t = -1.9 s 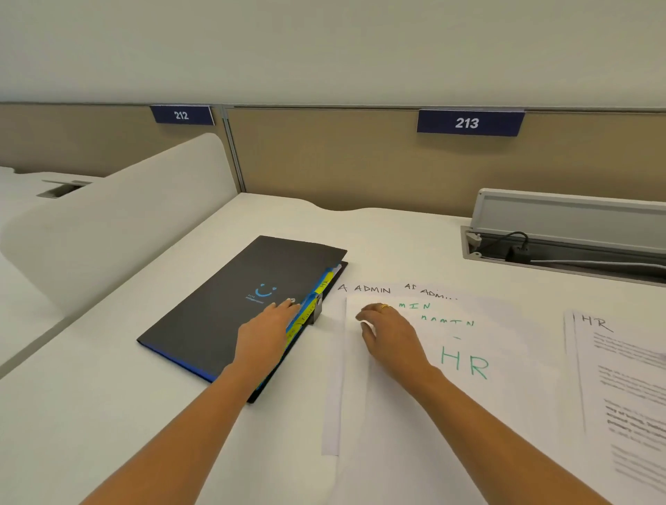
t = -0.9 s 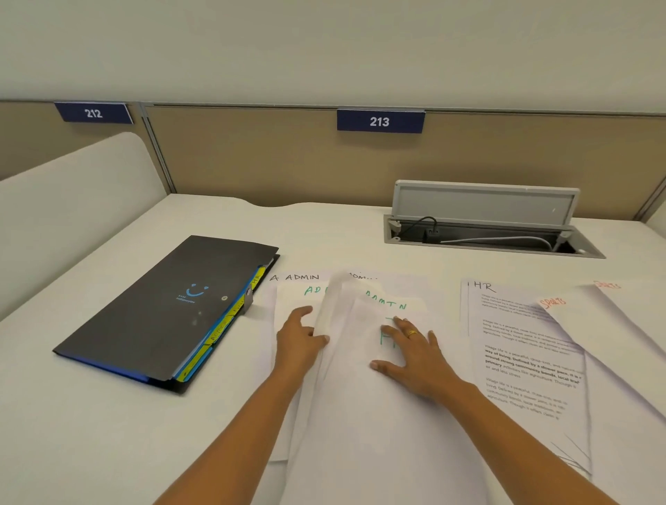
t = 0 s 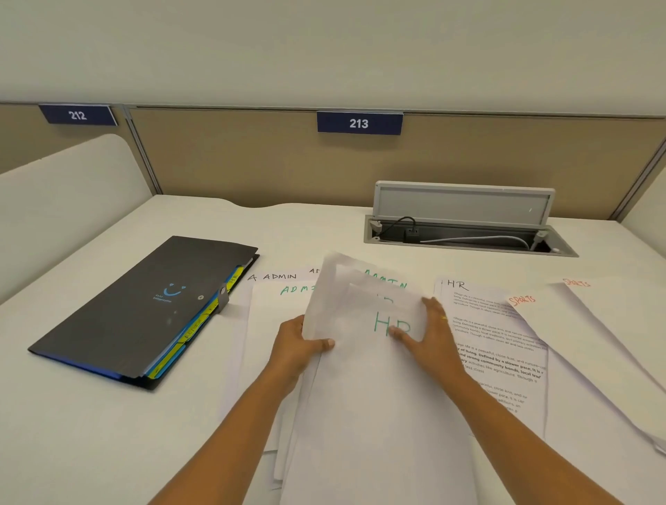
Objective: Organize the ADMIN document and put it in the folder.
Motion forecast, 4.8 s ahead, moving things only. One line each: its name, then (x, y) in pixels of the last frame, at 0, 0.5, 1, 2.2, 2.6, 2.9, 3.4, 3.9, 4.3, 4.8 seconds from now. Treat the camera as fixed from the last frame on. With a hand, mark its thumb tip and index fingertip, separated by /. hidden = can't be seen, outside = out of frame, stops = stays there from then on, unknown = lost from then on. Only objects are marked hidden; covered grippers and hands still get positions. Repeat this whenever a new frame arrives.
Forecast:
paper stack with green HR label: (380, 390) (432, 396) (453, 396) (465, 435) stops
white sheet with green ADMIN label: (268, 349) (268, 349) (315, 358) (352, 270) (427, 327) (443, 339) (500, 335) stops
printed sheets headed ADMIN: (302, 278) (302, 278) (302, 278) (302, 278) (302, 278) (302, 278) (337, 353) (344, 354) (338, 353) (317, 313)
left hand: (333, 345)/(328, 324) (335, 328)/(329, 313) (304, 345)/(251, 316) (271, 277)/(266, 268) (316, 341)/(289, 313) (324, 344)/(293, 316) (310, 335)/(293, 321) (320, 337)/(292, 313) (298, 320)/(286, 311) (276, 303)/(275, 294)
right hand: (388, 325)/(423, 295) (465, 314)/(481, 308) (436, 309)/(437, 291) (409, 283)/(407, 279) (480, 327)/(479, 331) (493, 333)/(511, 311) (348, 356)/(361, 321) (370, 347)/(391, 327) (361, 350)/(379, 321) (367, 299)/(385, 293)

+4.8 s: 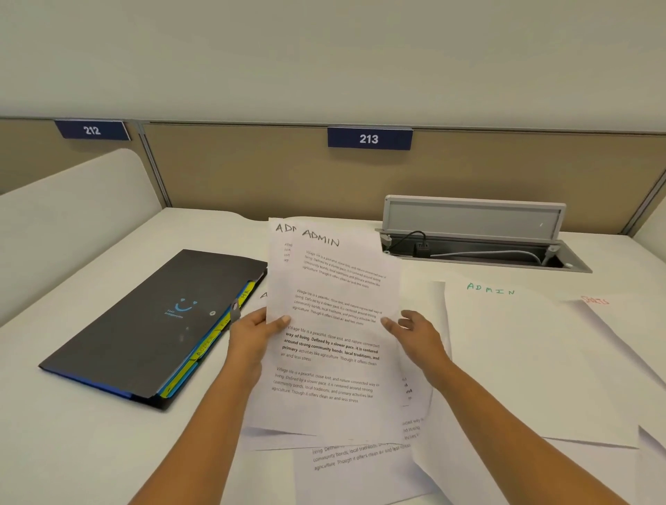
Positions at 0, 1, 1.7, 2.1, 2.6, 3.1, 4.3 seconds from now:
printed sheets headed ADMIN: (333, 331) (344, 309) (446, 316) (433, 317) (433, 309) (432, 308) (334, 312)
printed sheets headed ADMIN: (302, 439) (302, 439) (329, 366) (328, 365) (328, 363) (321, 350) hidden
left hand: (291, 320)/(290, 311) (269, 293)/(283, 291) (308, 359)/(251, 330) (304, 360)/(251, 328) (301, 357)/(254, 338) (287, 322)/(280, 309) (288, 299)/(289, 283)
right hand: (382, 317)/(400, 310) (394, 288)/(394, 280) (479, 331)/(483, 325) (471, 331)/(475, 325) (471, 320)/(478, 315) (474, 313)/(481, 309) (373, 281)/(373, 275)

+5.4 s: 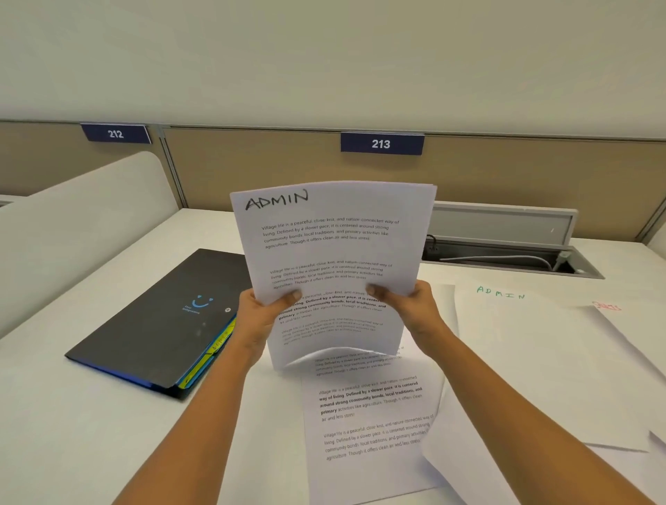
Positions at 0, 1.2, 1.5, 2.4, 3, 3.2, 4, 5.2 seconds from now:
black expanding folder with smiley: (177, 318) (177, 318) (177, 318) (177, 318) (174, 316) (170, 316) (154, 310) (156, 312)
printed sheets headed ADMIN: (335, 273) (334, 284) (335, 283) (331, 288) (313, 255) (304, 254) (249, 294) (229, 296)
left hand: (307, 296)/(299, 279) (309, 314)/(294, 294) (305, 317)/(297, 302) (220, 325)/(201, 310) (200, 341)/(200, 321) (183, 333)/(195, 327) (180, 303)/(181, 317) (171, 290)/(160, 305)
right hand: (365, 288)/(370, 275) (356, 308)/(364, 293) (357, 314)/(364, 300) (354, 305)/(357, 298) (329, 275)/(333, 268) (324, 271)/(328, 264) (284, 294)/(276, 284) (264, 300)/(261, 287)

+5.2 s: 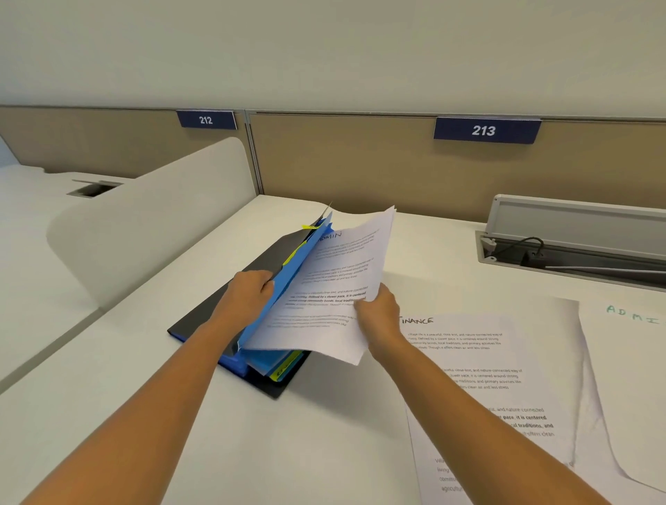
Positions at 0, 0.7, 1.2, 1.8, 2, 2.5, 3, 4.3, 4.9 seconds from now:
black expanding folder with smiley: (256, 300) (261, 300) (261, 303) (265, 303) (266, 308) (271, 307) stops
printed sheets headed ADMIN: (325, 289) (306, 306) (286, 306) (299, 306) (313, 308) hidden hidden hidden hidden
printed sheets headed FINANCE: (484, 411) (484, 411) (484, 411) (484, 411) (484, 411) (484, 411) (480, 423) (449, 411) (457, 380)
left hand: (266, 278)/(259, 293) (267, 278)/(261, 294) (263, 277)/(266, 291) (281, 295)/(280, 289) (283, 330)/(286, 315) (302, 328)/(299, 327) (386, 353)/(364, 320) (395, 359)/(365, 340) (405, 341)/(390, 326)
right hand: (362, 298)/(357, 283) (348, 319)/(337, 313) (334, 339)/(326, 337) (320, 318)/(320, 325) (331, 337)/(327, 335) (374, 337)/(368, 314) (462, 378)/(478, 361) (478, 408)/(492, 371) (508, 360)/(525, 349)

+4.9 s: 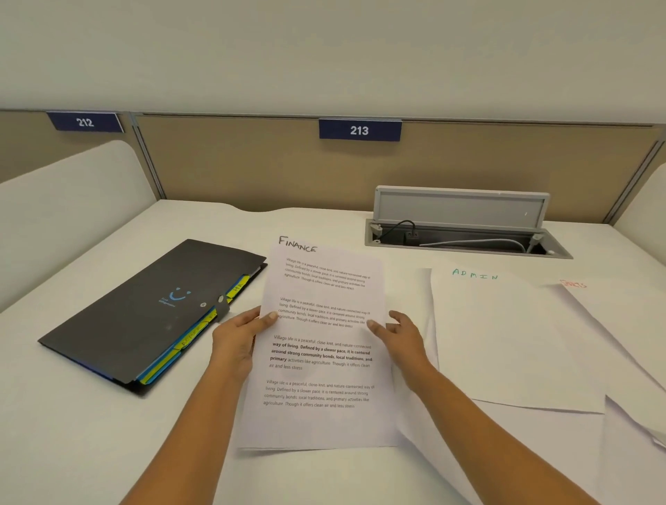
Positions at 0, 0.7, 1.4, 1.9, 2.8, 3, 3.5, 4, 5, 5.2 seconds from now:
black expanding folder with smiley: (157, 310) (157, 310) (157, 310) (157, 310) (158, 308) (152, 308) (153, 309) (145, 306) (143, 298) (145, 297)
printed sheets headed FINANCE: (321, 344) (319, 330) (317, 266) (318, 278) (305, 296) (301, 295) (302, 300) (297, 296) (225, 319) (220, 314)
left hand: (278, 318)/(269, 308) (274, 296)/(275, 290) (283, 290)/(283, 275) (230, 285)/(237, 283) (181, 334)/(171, 329) (160, 318)/(163, 324) (172, 312)/(172, 325) (164, 313)/(172, 285) (171, 302)/(177, 276) (164, 306)/(179, 276)
right hand: (366, 321)/(386, 311) (367, 307)/(372, 295) (347, 286)/(353, 275) (346, 291)/(352, 281) (329, 303)/(335, 292) (325, 303)/(330, 291) (325, 307)/(331, 295) (321, 301)/(328, 290) (267, 307)/(264, 294) (254, 310)/(254, 295)

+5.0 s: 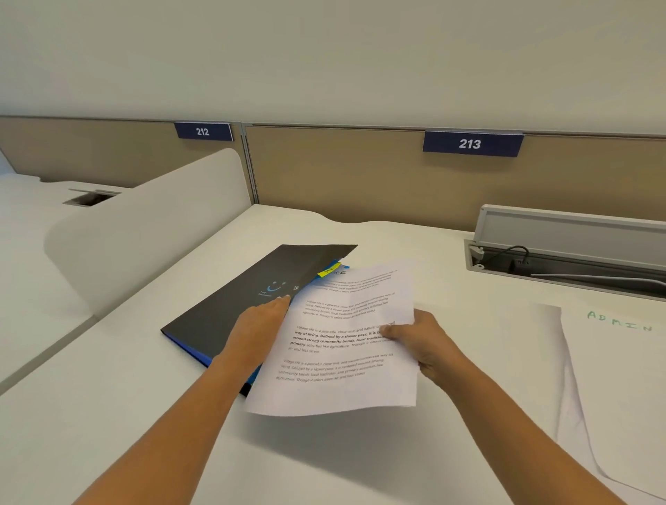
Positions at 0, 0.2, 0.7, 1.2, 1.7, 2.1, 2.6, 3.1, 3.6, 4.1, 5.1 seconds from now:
printed sheets headed FINANCE: (338, 338) (330, 332) (314, 315) (295, 321) (294, 324) (289, 320) (290, 319) (294, 314) (303, 310) (300, 318) (298, 319)
left hand: (281, 311)/(287, 285) (274, 315)/(288, 285) (267, 298)/(279, 274) (256, 299)/(275, 275) (244, 350)/(270, 309) (249, 352)/(265, 308) (257, 350)/(267, 309) (270, 312)/(280, 284) (280, 328)/(277, 282) (264, 314)/(278, 279) (268, 315)/(278, 281)
right hand: (381, 332)/(376, 316) (364, 332)/(361, 315) (349, 318)/(347, 310) (309, 315)/(319, 306) (310, 353)/(297, 351) (293, 323)/(283, 306) (290, 323)/(281, 312) (279, 329)/(271, 319) (278, 336)/(275, 329) (286, 335)/(264, 313) (279, 338)/(262, 320)

